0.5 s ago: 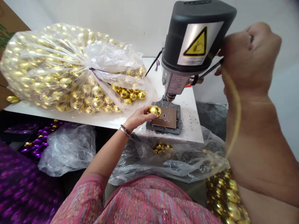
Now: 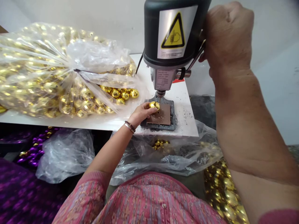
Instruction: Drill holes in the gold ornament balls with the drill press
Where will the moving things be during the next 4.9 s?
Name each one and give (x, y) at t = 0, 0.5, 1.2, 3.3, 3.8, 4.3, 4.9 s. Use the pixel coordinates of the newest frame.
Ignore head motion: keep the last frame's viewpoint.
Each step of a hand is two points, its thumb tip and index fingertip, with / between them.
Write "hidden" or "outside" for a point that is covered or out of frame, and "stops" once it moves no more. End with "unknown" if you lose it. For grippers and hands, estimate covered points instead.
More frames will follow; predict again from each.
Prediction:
drill press feed lever with red knob: (202, 50) (202, 50) (198, 92) (208, 67) (205, 70) stops
gold ornament ball: (155, 106) (159, 109) (159, 109) (153, 132) hidden hidden hidden
gold ornament ball: hidden hidden hidden hidden hidden (132, 102) (150, 111)
left hand: (158, 108)/(157, 106) (161, 115)/(159, 106) (161, 115)/(158, 105) (153, 143)/(155, 128) (119, 100)/(119, 99) (136, 106)/(134, 96) (154, 115)/(150, 104)
right hand: (208, 9)/(215, 27) (210, 10)/(215, 24) (192, 90)/(195, 90) (209, 53)/(207, 62) (204, 59)/(205, 66) (200, 61)/(204, 68) (200, 59)/(208, 68)

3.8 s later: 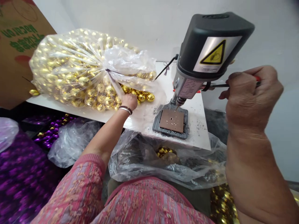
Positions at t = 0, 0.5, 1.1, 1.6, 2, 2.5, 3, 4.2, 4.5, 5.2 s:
drill press feed lever with red knob: (234, 85) (233, 85) (233, 85) (233, 83) (233, 84) (228, 97) (222, 103) (233, 86) stops
gold ornament ball: hidden (153, 104) (169, 114) (175, 113) (178, 115) (178, 115) (176, 115) (154, 160) hidden hidden
gold ornament ball: hidden hidden hidden hidden hidden hidden hidden hidden (150, 98) (162, 113)
left hand: (136, 100)/(136, 99) (152, 108)/(151, 99) (168, 119)/(164, 108) (171, 119)/(170, 109) (173, 121)/(174, 113) (175, 122)/(176, 113) (175, 122)/(176, 113) (149, 100)/(148, 97) (150, 104)/(153, 95) (164, 115)/(164, 109)
right hand: (234, 75)/(234, 81) (230, 76)/(233, 82) (230, 74)/(238, 83) (233, 72)/(239, 82) (234, 74)/(238, 82) (221, 93)/(223, 97) (217, 102)/(216, 103) (236, 75)/(236, 82) (235, 77)/(234, 84) (232, 76)/(235, 83)

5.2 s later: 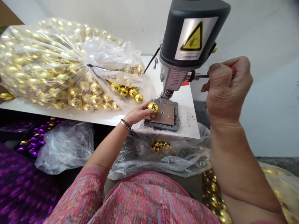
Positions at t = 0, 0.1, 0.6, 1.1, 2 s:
drill press feed lever with red knob: (214, 75) (213, 75) (214, 72) (213, 74) (199, 96)
gold ornament ball: (152, 108) (156, 109) (162, 109) (164, 109) (165, 109)
left hand: (154, 110)/(154, 104) (158, 111)/(158, 106) (164, 113)/(164, 104) (166, 115)/(166, 104) (165, 115)/(166, 104)
right hand: (213, 65)/(216, 72) (211, 64)/(215, 72) (214, 59)/(218, 68) (211, 66)/(216, 73) (194, 99)/(195, 98)

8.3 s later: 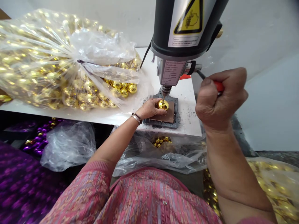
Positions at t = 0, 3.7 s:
drill press feed lever with red knob: (210, 82) (212, 45)
right hand: (206, 84)/(202, 86) outside/(246, 3)

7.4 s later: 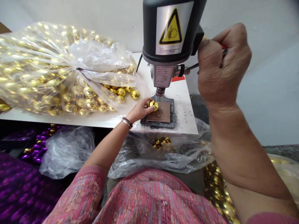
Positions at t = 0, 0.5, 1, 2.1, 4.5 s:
drill press feed lever with red knob: (205, 62) (203, 63) (203, 70) (192, 91) hidden
gold ornament ball: (154, 106) (160, 107) (160, 107) (160, 107) hidden
left hand: (155, 108)/(154, 101) (162, 111)/(162, 103) (162, 112)/(161, 101) (163, 112)/(162, 104) (155, 107)/(151, 102)
right hand: (201, 41)/(217, 52) (201, 43)/(216, 52) (198, 65)/(206, 71) (187, 94)/(188, 94) unknown

